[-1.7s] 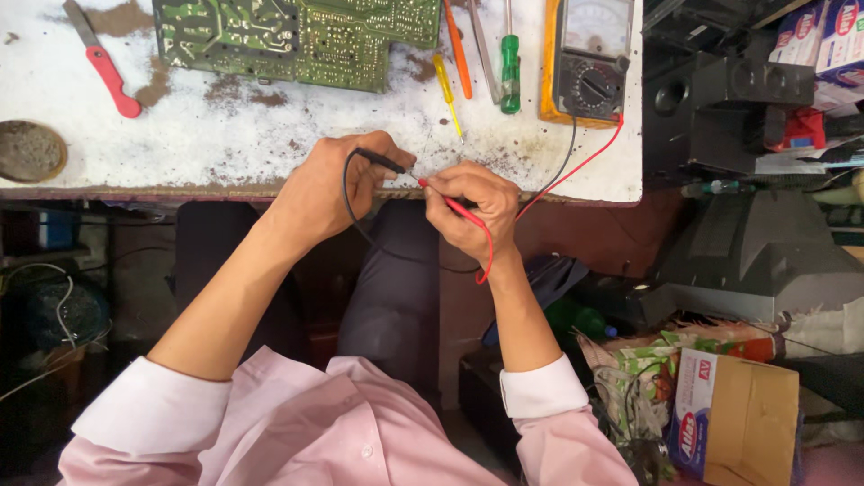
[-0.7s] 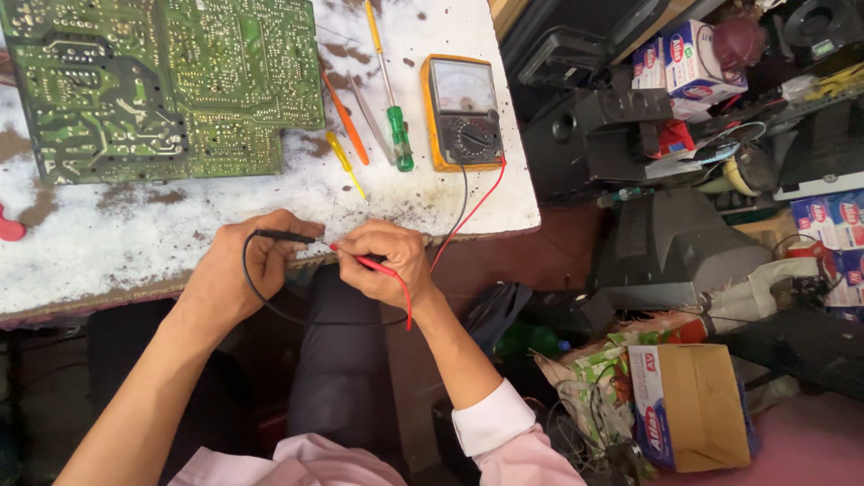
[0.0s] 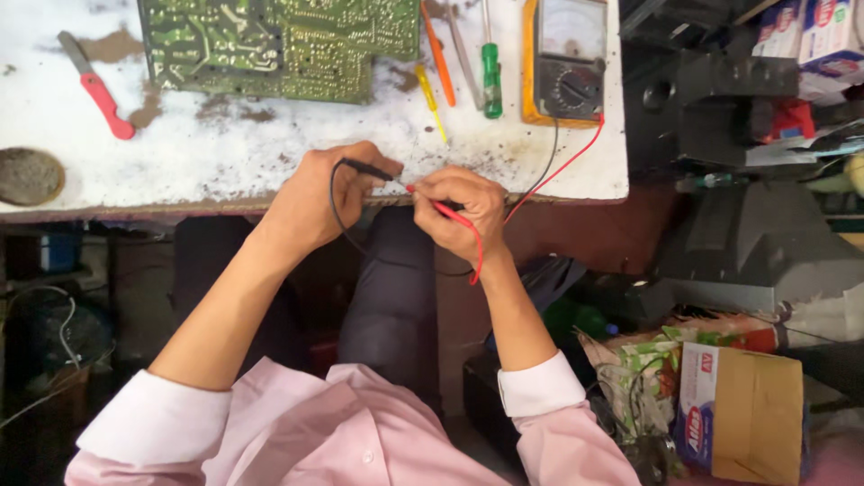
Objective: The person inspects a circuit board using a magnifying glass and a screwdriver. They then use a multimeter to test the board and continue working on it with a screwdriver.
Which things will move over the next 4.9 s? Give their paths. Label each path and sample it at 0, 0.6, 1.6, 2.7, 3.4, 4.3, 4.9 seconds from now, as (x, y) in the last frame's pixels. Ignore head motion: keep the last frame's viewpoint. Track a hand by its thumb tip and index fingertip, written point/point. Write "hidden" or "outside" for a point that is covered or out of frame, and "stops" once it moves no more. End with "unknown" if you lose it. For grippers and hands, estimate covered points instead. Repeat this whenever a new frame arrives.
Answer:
large circuit board: (277, 40) (277, 40) (277, 40) (277, 40) (277, 40) (277, 40) outside
red multimeter probe: (439, 205) (441, 208) (435, 208) (525, 234) hidden hidden hidden
tiny electronic component: hidden hidden hidden (447, 171) (447, 171) (344, 234) hidden
left hand: (361, 180)/(388, 170) (362, 184)/(389, 169) (342, 179)/(385, 169) (360, 177)/(385, 164) (408, 311)/(426, 298) (340, 240)/(339, 234) outside
right hand: (419, 195)/(422, 194) (419, 194)/(426, 196) (412, 197)/(419, 195) (508, 230)/(509, 215) (417, 173)/(416, 146) (356, 227)/(356, 224) outside

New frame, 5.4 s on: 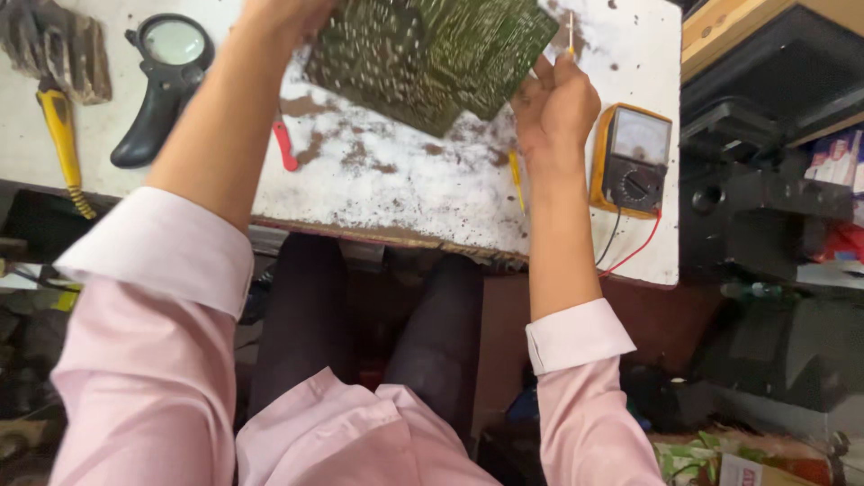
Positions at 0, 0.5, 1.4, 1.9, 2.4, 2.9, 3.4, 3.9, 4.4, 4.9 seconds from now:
large circuit board: (425, 51) (515, 38) (407, 168) (409, 161) (409, 161) (409, 161) (409, 161) (409, 161) (409, 161) (423, 156)
small wired circuit board: (307, 102) (307, 102) (307, 102) (307, 102) (307, 102) (319, 112) (337, 75) (358, 32) (369, 214) (439, 303)
right hand: (566, 50)/(548, 40) (514, 75)/(505, 57) (549, 204)/(546, 204) (548, 193)/(553, 186) (565, 58)/(560, 67) (575, 88)/(570, 92) (636, 120)/(617, 112) (551, 108)/(560, 101) (596, 123)/(601, 111) (507, 98)/(504, 97)

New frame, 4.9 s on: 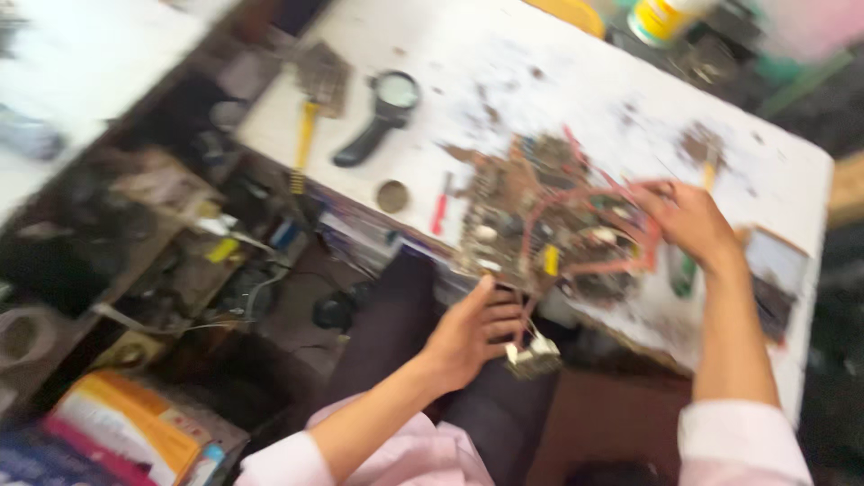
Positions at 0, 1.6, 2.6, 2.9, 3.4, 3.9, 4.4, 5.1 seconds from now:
left hand: (487, 287)/(509, 294) (572, 201)/(591, 172) unknown
right hand: (639, 196)/(634, 195) (494, 347)/(492, 318) (584, 386)/(582, 366) (634, 350)/(634, 337) (658, 362)/(651, 344) (648, 354)/(636, 337) (644, 343)/(636, 325) (670, 317)/(676, 310)

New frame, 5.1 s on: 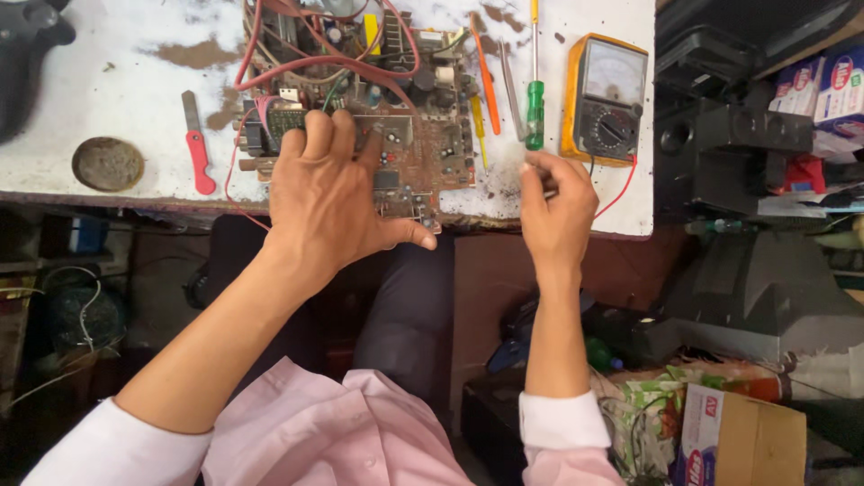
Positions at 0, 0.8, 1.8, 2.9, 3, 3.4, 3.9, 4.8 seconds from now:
orange toothbrush: (486, 77) (493, 49) (403, 148) (403, 151) (435, 137) (514, 53) (486, 60) (482, 75)
left hand: (431, 251)/(366, 136) (432, 236)/(362, 144) (409, 232)/(356, 178) (399, 235)/(350, 191) (399, 235)/(351, 190) (410, 234)/(366, 150) (403, 243)/(361, 146) (403, 240)/(358, 163)
right hand: (527, 171)/(532, 160) (503, 74)/(510, 75) (435, 182)/(437, 180) (434, 173)/(439, 179) (467, 159)/(471, 166) (537, 82)/(546, 91) (524, 98)/(538, 82) (393, 162)/(393, 142)

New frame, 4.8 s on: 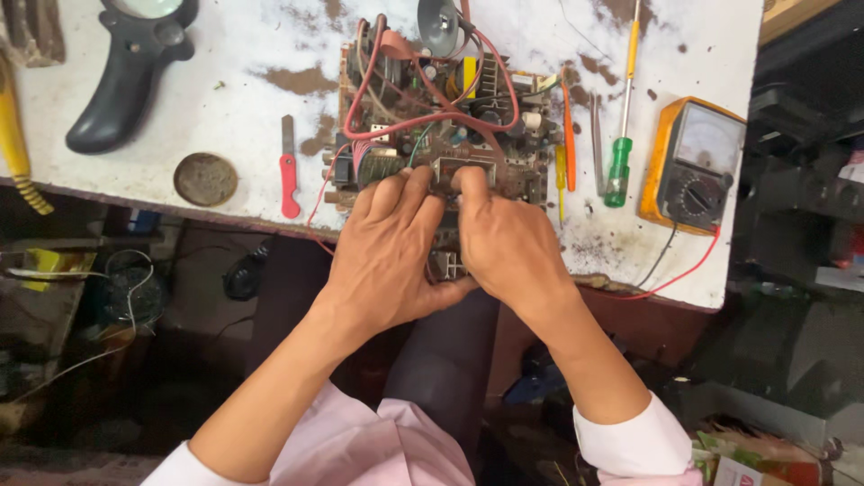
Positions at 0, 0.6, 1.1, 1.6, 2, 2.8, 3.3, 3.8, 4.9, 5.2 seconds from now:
tiny electronic component: hidden hidden hidden (562, 212) (570, 227) (482, 179) hidden hidden hidden hidden
left hand: (466, 286)/(434, 204) (469, 281)/(432, 205) (462, 279)/(429, 198) (434, 275)/(412, 231) (445, 303)/(403, 211) (424, 276)/(408, 206) (424, 267)/(419, 198) stops
right hand: (465, 204)/(468, 184) (607, 189)/(619, 188) (591, 206)/(600, 201) (568, 215)/(578, 209) (580, 235)/(592, 213) (496, 190)/(499, 179) (479, 179)/(480, 166) (479, 180)/(478, 168) (476, 175)/(478, 167) (475, 174)/(477, 171)

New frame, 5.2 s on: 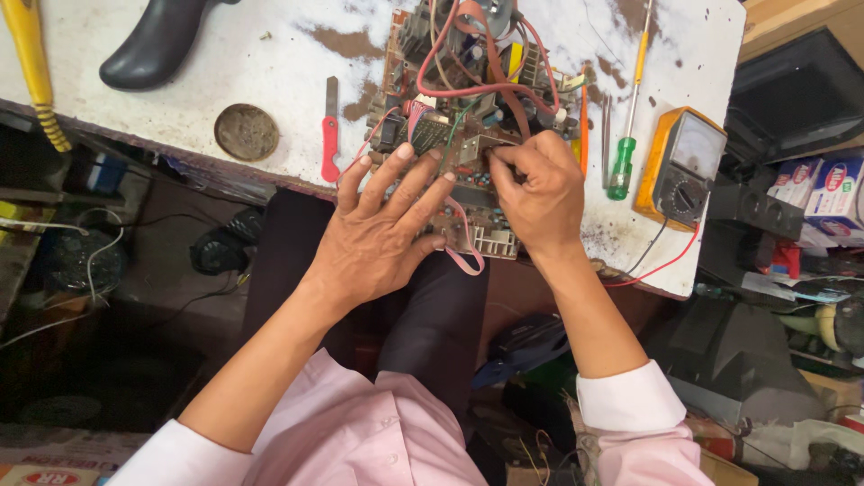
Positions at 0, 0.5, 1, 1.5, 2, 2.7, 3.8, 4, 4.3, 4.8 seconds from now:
long green-handled screwdriver: (632, 115) (632, 115) (632, 115) (631, 117) (655, 108) (540, 233) (510, 318) (508, 342) (501, 349) (513, 310)
left hand: (441, 242)/(449, 177) (442, 246)/(448, 173) (463, 227)/(474, 158) (314, 171)/(309, 158) (246, 29)/(246, 13) (406, 89)/(409, 72) (475, 167)/(480, 162) (459, 186)/(465, 181) (474, 188)/(480, 182) (498, 193)/(493, 195)
right hand: (496, 158)/(500, 154) (502, 171)/(505, 157) (565, 207)/(569, 198) (622, 165)/(632, 153) (638, 157)/(642, 152) (525, 290)/(524, 259) (520, 362)/(500, 333) (529, 386)/(496, 361) (505, 403)/(482, 372) (519, 368)/(494, 332)

